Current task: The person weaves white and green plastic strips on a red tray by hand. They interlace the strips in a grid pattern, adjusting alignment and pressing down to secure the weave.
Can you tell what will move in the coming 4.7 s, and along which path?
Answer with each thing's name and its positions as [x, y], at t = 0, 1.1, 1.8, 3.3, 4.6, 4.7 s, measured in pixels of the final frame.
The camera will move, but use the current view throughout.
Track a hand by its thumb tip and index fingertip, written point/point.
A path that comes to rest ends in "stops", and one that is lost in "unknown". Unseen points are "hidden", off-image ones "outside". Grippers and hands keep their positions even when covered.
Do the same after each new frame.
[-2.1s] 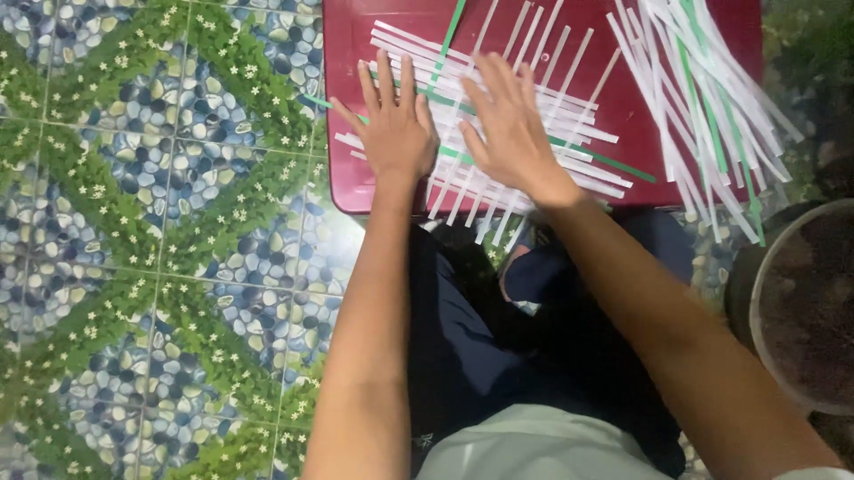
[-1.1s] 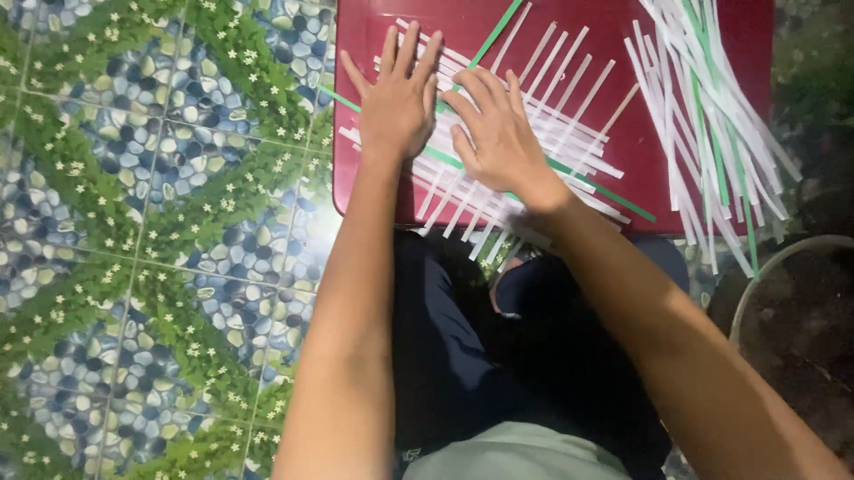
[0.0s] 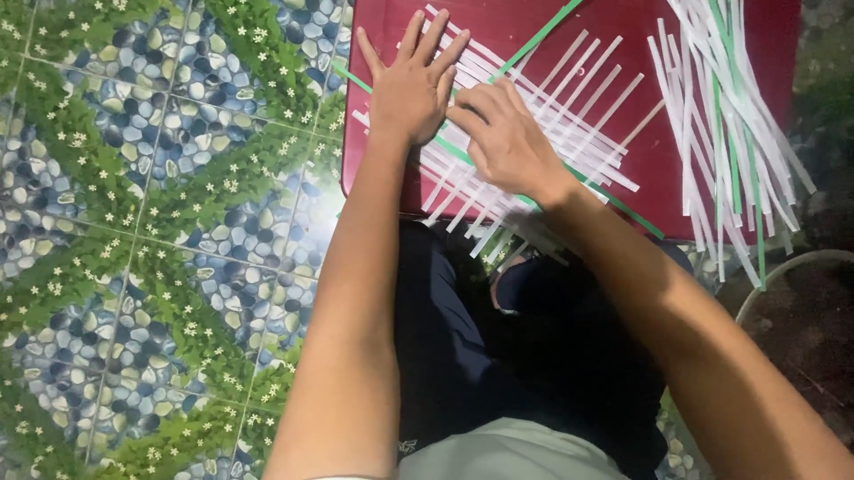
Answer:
right hand: [480, 130]/[453, 113] [459, 124]/[467, 126] [515, 85]/[508, 65] [506, 148]/[487, 139] [495, 145]/[483, 118] [495, 147]/[482, 119]

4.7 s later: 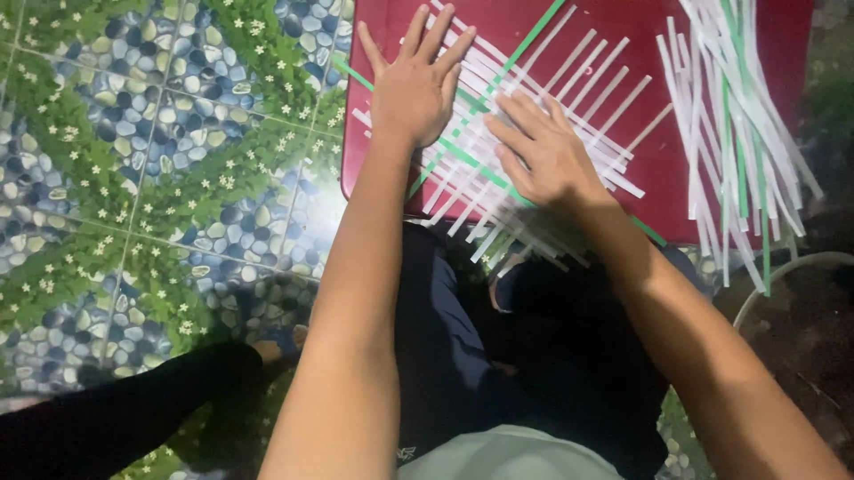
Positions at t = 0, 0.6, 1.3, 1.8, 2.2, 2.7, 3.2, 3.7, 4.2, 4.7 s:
woven mat of white and green strips: [491, 137] [499, 134] [503, 134] [518, 131] stops
left hand: [461, 64]/[477, 27] [462, 61]/[479, 26] [465, 61]/[480, 26] [464, 59]/[477, 17] [438, 70]/[443, 30] [444, 72]/[444, 33] [445, 69]/[448, 33] [446, 69]/[450, 27] [442, 76]/[443, 36] [442, 74]/[443, 32]
right hand: [500, 148]/[488, 119] [510, 150]/[495, 116] [522, 182]/[506, 147] [524, 186]/[540, 124] [583, 155]/[597, 97] [550, 100]/[562, 63] [562, 92]/[558, 75] [563, 97]/[555, 74] [547, 98]/[554, 71] [487, 190]/[527, 54]

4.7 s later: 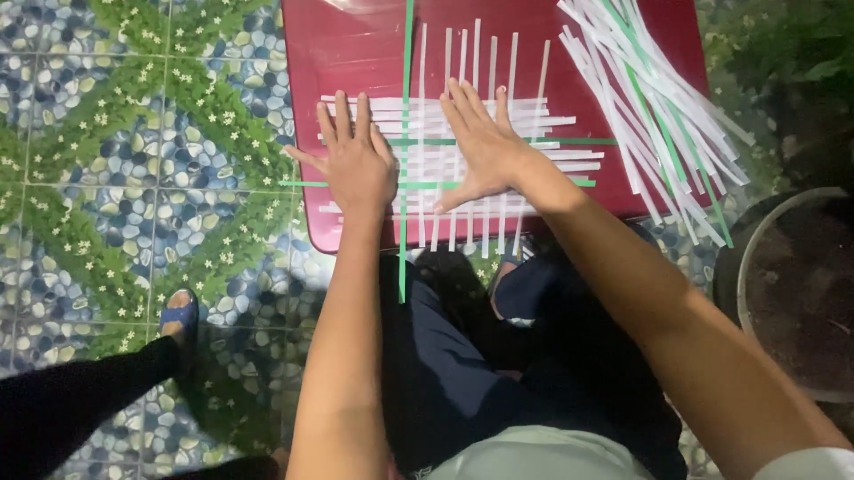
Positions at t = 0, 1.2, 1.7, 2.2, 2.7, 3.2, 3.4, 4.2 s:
single white plastic strip: hidden hidden [616, 102] [625, 114] [642, 106] [674, 142] [668, 135] [573, 109]
left hand: [372, 127]/[364, 92] [403, 163]/[374, 124] [451, 183]/[432, 144] [471, 169]/[454, 130] [501, 152]/[482, 113] [498, 149]/[482, 106] [499, 149]/[482, 106] unknown
right hand: [434, 214]/[438, 93] [621, 136]/[637, 114] [635, 129]/[636, 133] [650, 171]/[645, 161] [631, 182]/[632, 156] [689, 96]/[682, 84] [675, 51]/[659, 67] [534, 89]/[542, 103]

